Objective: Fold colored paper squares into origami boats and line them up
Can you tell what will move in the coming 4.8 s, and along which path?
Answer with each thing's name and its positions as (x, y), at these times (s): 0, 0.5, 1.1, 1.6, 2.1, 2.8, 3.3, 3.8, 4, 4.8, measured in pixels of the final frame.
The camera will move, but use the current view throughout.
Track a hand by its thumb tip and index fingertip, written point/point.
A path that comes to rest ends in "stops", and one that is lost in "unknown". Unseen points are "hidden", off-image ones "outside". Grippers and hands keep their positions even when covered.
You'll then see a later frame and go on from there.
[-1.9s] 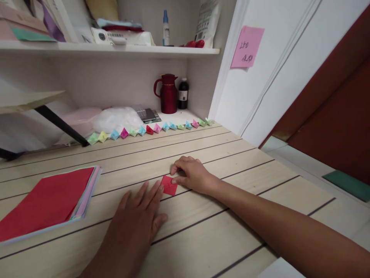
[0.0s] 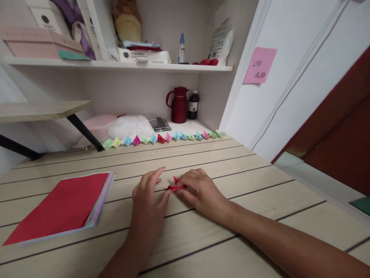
small folded red paper: (176, 187) (177, 185) (180, 187) (175, 196) (179, 198) (177, 193) (175, 193) (178, 194) (175, 193) (171, 187)
left hand: (167, 188)/(165, 171) (169, 190)/(173, 194) (173, 191)/(173, 193) (169, 204)/(175, 197) (166, 205)/(178, 198) (172, 196)/(172, 201) (172, 196)/(176, 186) (172, 198)/(178, 193) (170, 198)/(176, 191) (168, 198)/(167, 176)
right hand: (177, 191)/(178, 193) (177, 194)/(172, 183) (180, 189)/(180, 189) (178, 199)/(176, 199) (184, 206)/(181, 200) (180, 192)/(183, 192) (178, 191)/(180, 187) (184, 191)/(179, 193) (179, 209)/(174, 205) (171, 193)/(175, 189)

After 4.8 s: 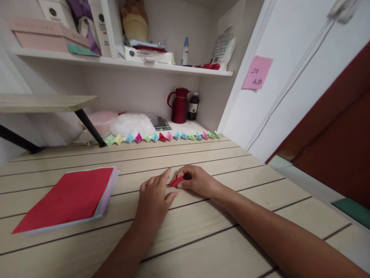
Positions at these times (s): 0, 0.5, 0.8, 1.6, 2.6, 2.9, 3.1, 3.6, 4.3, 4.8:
small folded red paper: (176, 181) (184, 176) (185, 188) (175, 186) (173, 177) (178, 181) (182, 180) (178, 179) (179, 182) (181, 184)
left hand: (173, 192)/(171, 171) (173, 186)/(174, 165) (181, 190)/(187, 180) (174, 182)/(176, 180) (171, 178)/(175, 180) (174, 180)/(178, 187) (179, 182)/(183, 188) (174, 179)/(177, 191) (176, 181)/(175, 195) (179, 183)/(182, 186)
right hand: (176, 187)/(179, 184) (184, 169)/(182, 175) (181, 182)/(179, 187) (180, 187)/(178, 186) (181, 170)/(180, 179) (182, 176)/(176, 176) (180, 177)/(183, 184) (183, 172)/(176, 178) (183, 181)/(179, 182) (182, 186)/(183, 186)

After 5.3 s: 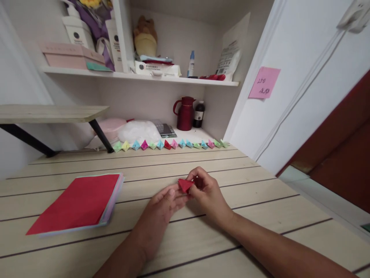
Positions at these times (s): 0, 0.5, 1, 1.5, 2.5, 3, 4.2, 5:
small folded red paper: (185, 185) (180, 197) (171, 187) (176, 191) (173, 186) (178, 193) (179, 199) (180, 197)
left hand: (176, 189)/(184, 184) (179, 193)/(184, 190) (170, 186)/(173, 185) (176, 188)/(178, 192) (174, 188)/(176, 187) (175, 195)/(176, 196) (177, 196)/(178, 200) (174, 198)/(176, 200)
right hand: (191, 187)/(189, 184) (188, 195)/(180, 199) (191, 176)/(187, 177) (178, 199)/(183, 204) (176, 189)/(174, 201) (181, 197)/(179, 194) (183, 196)/(180, 199) (180, 201)/(175, 190)

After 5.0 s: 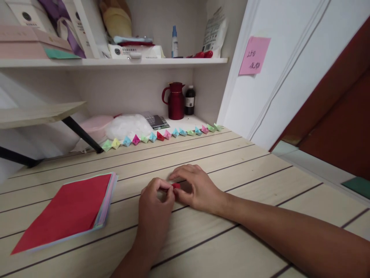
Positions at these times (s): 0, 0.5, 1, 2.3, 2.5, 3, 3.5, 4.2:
left hand: (170, 190)/(172, 192) (171, 188)/(173, 191) (171, 189)/(173, 191) (170, 185)/(173, 186) (165, 184)/(168, 184) (169, 183)/(167, 178) (168, 186)/(170, 187) (173, 188)/(175, 191)
right hand: (177, 191)/(171, 182) (181, 189)/(169, 179) (182, 189)/(168, 175) (178, 191)/(168, 174) (177, 188)/(172, 173) (178, 182)/(176, 183) (178, 193)/(169, 177) (185, 186)/(178, 184)

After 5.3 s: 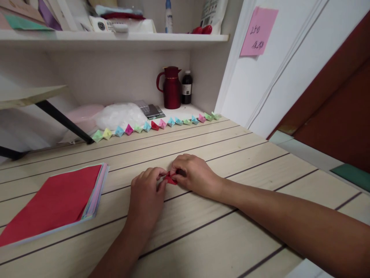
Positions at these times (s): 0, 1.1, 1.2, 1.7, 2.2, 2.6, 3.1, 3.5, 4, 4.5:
left hand: (164, 181)/(167, 177) (165, 181)/(164, 172) (165, 178)/(164, 169) (159, 179)/(164, 177) (164, 177)/(166, 179) (161, 175)/(164, 176) (159, 172)/(161, 175) (167, 178)/(159, 163) (164, 182)/(170, 175) (162, 177)/(162, 180)

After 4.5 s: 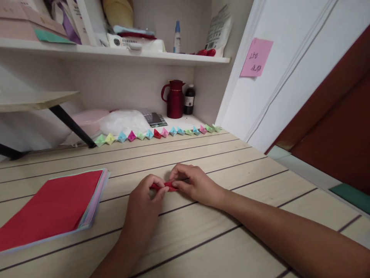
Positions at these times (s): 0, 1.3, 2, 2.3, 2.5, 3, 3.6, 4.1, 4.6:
small folded red paper: (166, 186) (167, 185) (161, 181) (169, 186) (168, 187) (167, 184) (164, 180) (167, 182) (168, 176)
left hand: (164, 187)/(164, 190) (167, 179)/(162, 174) (162, 175)/(167, 178) (169, 181)/(172, 183) (171, 182)/(173, 186) (169, 181)/(171, 185) (166, 178)/(168, 184) (166, 179)/(171, 184) (164, 181)/(165, 184)
right hand: (174, 184)/(171, 183) (170, 180)/(175, 185) (183, 158)/(175, 184) (170, 175)/(174, 189) (167, 177)/(174, 191) (164, 186)/(171, 194) (158, 195)/(162, 205) (160, 196)/(165, 207) (172, 181)/(172, 162)

